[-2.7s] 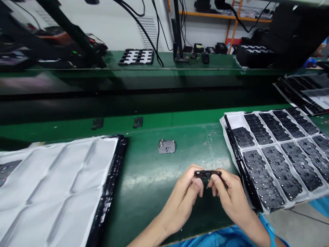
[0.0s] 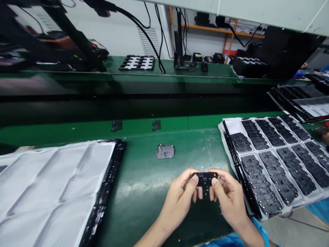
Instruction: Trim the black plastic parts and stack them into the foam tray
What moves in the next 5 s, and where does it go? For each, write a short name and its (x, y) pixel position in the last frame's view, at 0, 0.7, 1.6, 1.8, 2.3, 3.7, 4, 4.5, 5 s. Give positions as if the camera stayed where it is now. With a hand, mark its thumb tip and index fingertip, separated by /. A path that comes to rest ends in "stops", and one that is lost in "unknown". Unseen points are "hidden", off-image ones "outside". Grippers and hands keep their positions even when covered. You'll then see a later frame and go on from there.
black plastic plate: (205, 178) (203, 180) (202, 183) (201, 184) (205, 188) (164, 161) stops
left hand: (200, 174)/(204, 182) (197, 172)/(201, 183) (197, 177)/(199, 185) (196, 178)/(199, 187) (198, 186)/(202, 190) (203, 170)/(207, 154) (218, 167)/(222, 156) (218, 173)/(222, 158) (212, 183)/(216, 164)
right hand: (212, 178)/(207, 174) (211, 180)/(203, 179) (210, 178)/(203, 183) (210, 178)/(203, 183) (209, 178)/(209, 187) (225, 175)/(218, 165) (227, 176)/(220, 171) (224, 185)/(227, 168) (219, 177)/(222, 160)

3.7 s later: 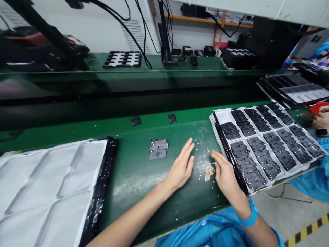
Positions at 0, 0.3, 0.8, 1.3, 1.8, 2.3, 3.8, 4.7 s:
black plastic plate: (136, 121) (136, 121) (136, 121) (136, 121) (136, 121) (152, 113) (189, 163) (192, 155)
left hand: (195, 159)/(198, 144) (209, 155)/(213, 145) (209, 160)/(213, 147) (204, 169)/(207, 152) (170, 137)/(173, 129) (160, 116)/(156, 113) (196, 168)/(193, 176) (192, 158)/(199, 169)
right hand: (216, 161)/(208, 153) (217, 162)/(210, 158) (215, 170)/(217, 155) (210, 163)/(212, 148) (211, 164)/(210, 152) (210, 161)/(206, 171) (202, 167)/(195, 168) (206, 165)/(198, 169)

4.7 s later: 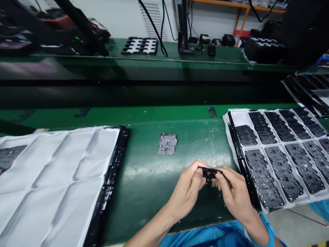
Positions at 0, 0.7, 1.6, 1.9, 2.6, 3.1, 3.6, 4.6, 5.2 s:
black plastic plate: (210, 172) (217, 169) (218, 172) (220, 168) (222, 169) (211, 172) (207, 174) (203, 181) (200, 185)
left hand: (205, 166)/(210, 178) (210, 173)/(215, 178) (213, 174)/(217, 179) (212, 175)/(217, 177) (208, 174)/(213, 166) (203, 170)/(208, 167) (200, 171)/(206, 169) (196, 176)/(200, 179) (194, 183)/(198, 184)
right hand: (218, 174)/(208, 176) (224, 170)/(222, 183) (227, 170)/(221, 177) (225, 169)/(222, 174) (227, 168)/(223, 175) (218, 173)/(213, 182) (215, 174)/(211, 185) (212, 176)/(208, 180) (209, 175)/(209, 185)

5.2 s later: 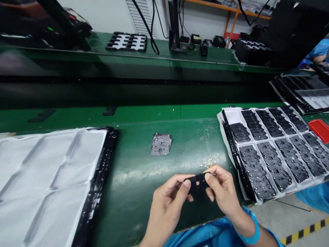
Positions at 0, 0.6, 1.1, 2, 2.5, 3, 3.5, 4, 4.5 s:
black plastic plate: (198, 182) (191, 184) (157, 153) (160, 149) stops
black plastic plate: (110, 110) (110, 110) (110, 110) (110, 110) (125, 121) (156, 142) (184, 205) (197, 185) (202, 173)
left hand: (191, 180)/(195, 181) (186, 184)/(189, 184) (152, 152)/(155, 151) (156, 149)/(151, 143) unknown
right hand: (206, 172)/(206, 182) (198, 172)/(199, 182) (189, 178)/(186, 177) (188, 180)/(185, 184) unknown

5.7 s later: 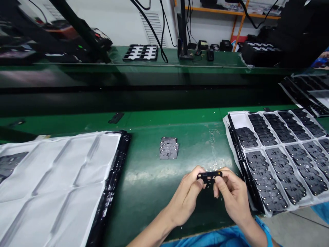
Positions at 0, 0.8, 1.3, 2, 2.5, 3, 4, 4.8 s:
black plastic plate: (209, 176) (210, 175) (218, 172) (221, 170) (215, 174) (212, 175) (207, 178) (200, 178)
left hand: (202, 175)/(203, 188) (201, 172)/(204, 186) (212, 181)/(212, 189) (212, 173)/(211, 180) (209, 168)/(212, 171) (206, 172)/(209, 174) (203, 174)/(209, 177) (197, 173)/(205, 178)
right hand: (217, 175)/(213, 185) (217, 175)/(213, 185) (224, 170)/(220, 177) (223, 172)/(219, 172) (220, 174)/(214, 171) (218, 174)/(212, 170) (215, 177)/(208, 175) (211, 178)/(203, 175)

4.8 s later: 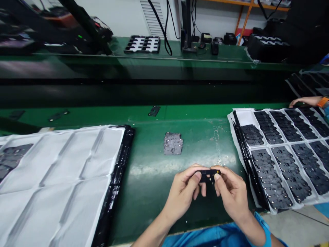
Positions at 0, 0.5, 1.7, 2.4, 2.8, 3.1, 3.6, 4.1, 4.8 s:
black plastic plate: (208, 175) (207, 176) (212, 178) (211, 170) (212, 167) (212, 169) (215, 170) (212, 173) (205, 180)
left hand: (204, 170)/(211, 175) (200, 169)/(208, 174) (210, 174)/(212, 180) (211, 170)/(211, 174) (209, 168)/(214, 172) (211, 170)/(218, 171) (212, 171)/(214, 177) (207, 167)/(207, 178) (199, 179)/(201, 186)
right hand: (216, 174)/(208, 172) (214, 175)/(206, 173) (221, 169)/(217, 177) (211, 179)/(212, 169) (212, 173)/(213, 169) (213, 173)/(213, 166) (220, 169)/(214, 167) (218, 169)/(211, 174) (209, 172)/(204, 182)

